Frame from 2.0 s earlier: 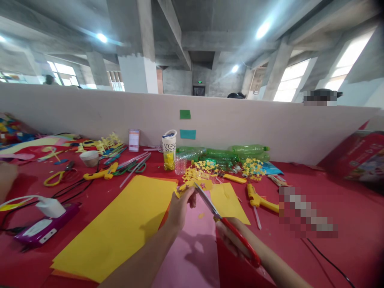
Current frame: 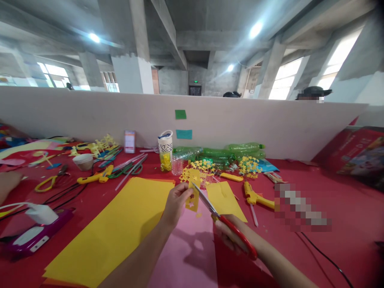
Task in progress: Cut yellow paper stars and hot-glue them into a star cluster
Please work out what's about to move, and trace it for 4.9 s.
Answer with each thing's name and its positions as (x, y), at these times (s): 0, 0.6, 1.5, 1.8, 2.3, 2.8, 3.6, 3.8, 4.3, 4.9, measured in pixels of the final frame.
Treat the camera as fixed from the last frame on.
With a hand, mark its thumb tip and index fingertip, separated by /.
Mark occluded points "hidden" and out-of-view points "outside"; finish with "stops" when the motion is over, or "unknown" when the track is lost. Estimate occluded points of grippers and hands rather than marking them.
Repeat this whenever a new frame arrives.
yellow paper strip with star cutouts: (193, 190) (194, 192) (193, 193) (193, 193) (192, 192) (186, 187) (184, 185) (183, 182) stops
left hand: (193, 189)/(193, 195) (193, 190)/(192, 197) (193, 190)/(191, 197) (192, 190)/(191, 197) (193, 189)/(194, 193) (191, 190)/(199, 198) (189, 188)/(190, 200) (189, 188)/(189, 200) (187, 189)/(189, 201) (186, 190)/(186, 202)
right hand: (215, 221)/(225, 239) (216, 221)/(226, 242) (214, 219)/(223, 239) (213, 221)/(223, 236) (217, 218)/(233, 246) (213, 220)/(223, 234) (215, 225)/(225, 241) (215, 224)/(224, 242) (215, 223)/(225, 242) (213, 223)/(227, 243)

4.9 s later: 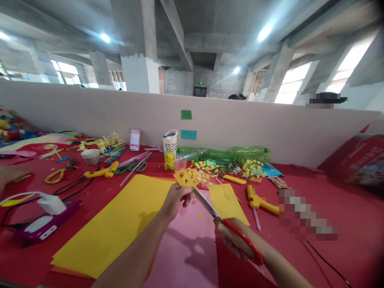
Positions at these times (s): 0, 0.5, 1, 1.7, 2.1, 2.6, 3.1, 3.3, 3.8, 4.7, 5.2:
yellow paper strip with star cutouts: (187, 178) (186, 179) (190, 186) (192, 188) (191, 187) (190, 182) (188, 177) (188, 177) (189, 178) (195, 175) (196, 176)
left hand: (191, 189)/(190, 201) (190, 189)/(191, 200) (194, 188)/(196, 201) (196, 189)/(197, 203) (195, 189)/(197, 203) (193, 186)/(197, 198) (192, 185)/(195, 195) (192, 186)/(192, 194) stops

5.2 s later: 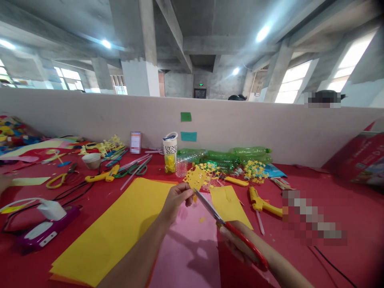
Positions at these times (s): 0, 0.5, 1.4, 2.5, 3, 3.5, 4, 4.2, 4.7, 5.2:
yellow paper strip with star cutouts: (197, 178) (197, 180) (190, 180) (192, 181) (196, 179) (200, 182) (201, 182) (205, 185) (205, 190) (205, 191)
right hand: (218, 226)/(231, 247) (218, 228)/(232, 247) (217, 228)/(229, 245) (217, 227)/(228, 244) stops

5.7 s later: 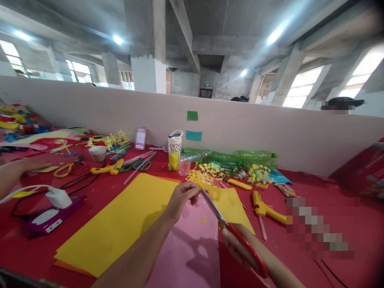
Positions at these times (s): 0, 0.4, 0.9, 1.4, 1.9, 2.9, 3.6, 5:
red-handled scissors: (226, 225) (225, 225) (226, 225) (226, 224) (225, 226) (225, 226) (225, 226) (265, 198)
yellow paper strip with star cutouts: (210, 192) (210, 193) (210, 193) (210, 193) (209, 191) (209, 182) (207, 181) (235, 220)
left hand: (198, 189)/(198, 194) (198, 190)/(198, 194) (198, 189)/(199, 195) (197, 190)/(198, 195) (196, 189)/(197, 196) (199, 191)/(199, 199) (198, 191)/(198, 200) (208, 218)/(201, 225)
right hand: (221, 228)/(230, 247) (222, 229)/(230, 247) (222, 226)/(230, 247) (219, 229)/(231, 246) (218, 230)/(231, 245) (220, 229)/(229, 247) (217, 230)/(229, 245) (247, 202)/(252, 206)

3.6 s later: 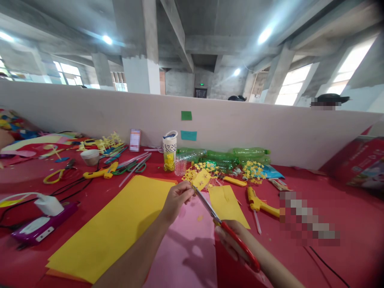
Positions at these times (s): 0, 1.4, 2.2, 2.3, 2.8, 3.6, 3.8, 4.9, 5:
red-handled scissors: (220, 222) (258, 193) (254, 197) (257, 193) (249, 195) (250, 190) (252, 191) (262, 200) (262, 200)
yellow paper strip with star cutouts: (202, 179) (228, 216) (201, 215) (190, 208) (175, 187) (173, 184) stops
small yellow paper sheet: (228, 206) (228, 206) (228, 206) (228, 206) (228, 206) (228, 202) (230, 203) (237, 223) (237, 223)
left hand: (193, 190)/(193, 199) (204, 216)/(197, 224) (200, 212)/(198, 214) (192, 204)/(189, 207) (177, 182)/(177, 185) (227, 226)/(231, 226) (229, 237)/(233, 237) (245, 253)/(243, 259) (246, 253)/(243, 258)
right hand: (212, 227)/(224, 241) (240, 198)/(245, 202) (236, 202)/(243, 208) (240, 199)/(243, 207) (237, 197)/(239, 209) (257, 202)/(258, 198) (260, 204)/(261, 195) (222, 191)/(225, 187) (221, 189)/(224, 185)

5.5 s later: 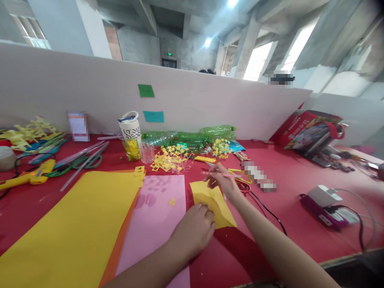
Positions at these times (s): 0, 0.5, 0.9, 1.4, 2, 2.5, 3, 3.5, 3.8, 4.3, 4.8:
small yellow paper sheet: (214, 204) (213, 218) stops
pink pencil: (220, 174) (216, 183) (213, 185) (215, 187) (215, 186) (217, 185) (216, 185) (216, 186) (215, 186) (218, 186) (219, 186)
left hand: (213, 220)/(213, 214) (209, 221)/(206, 210) (209, 224)/(202, 205) (208, 223)/(201, 204) (207, 219)/(202, 206) (205, 218)/(200, 202) (206, 219)/(201, 203) (205, 218)/(201, 203) (203, 215)/(202, 202) stops
right hand: (213, 173)/(210, 173) (199, 187)/(200, 187) (201, 190)/(201, 189) (202, 191)/(203, 191) (202, 190)/(203, 191) (203, 190)/(204, 190) (204, 192)/(206, 192) (200, 191)/(202, 192) (200, 190)/(201, 192) (203, 190)/(205, 192) (204, 190)/(206, 192)

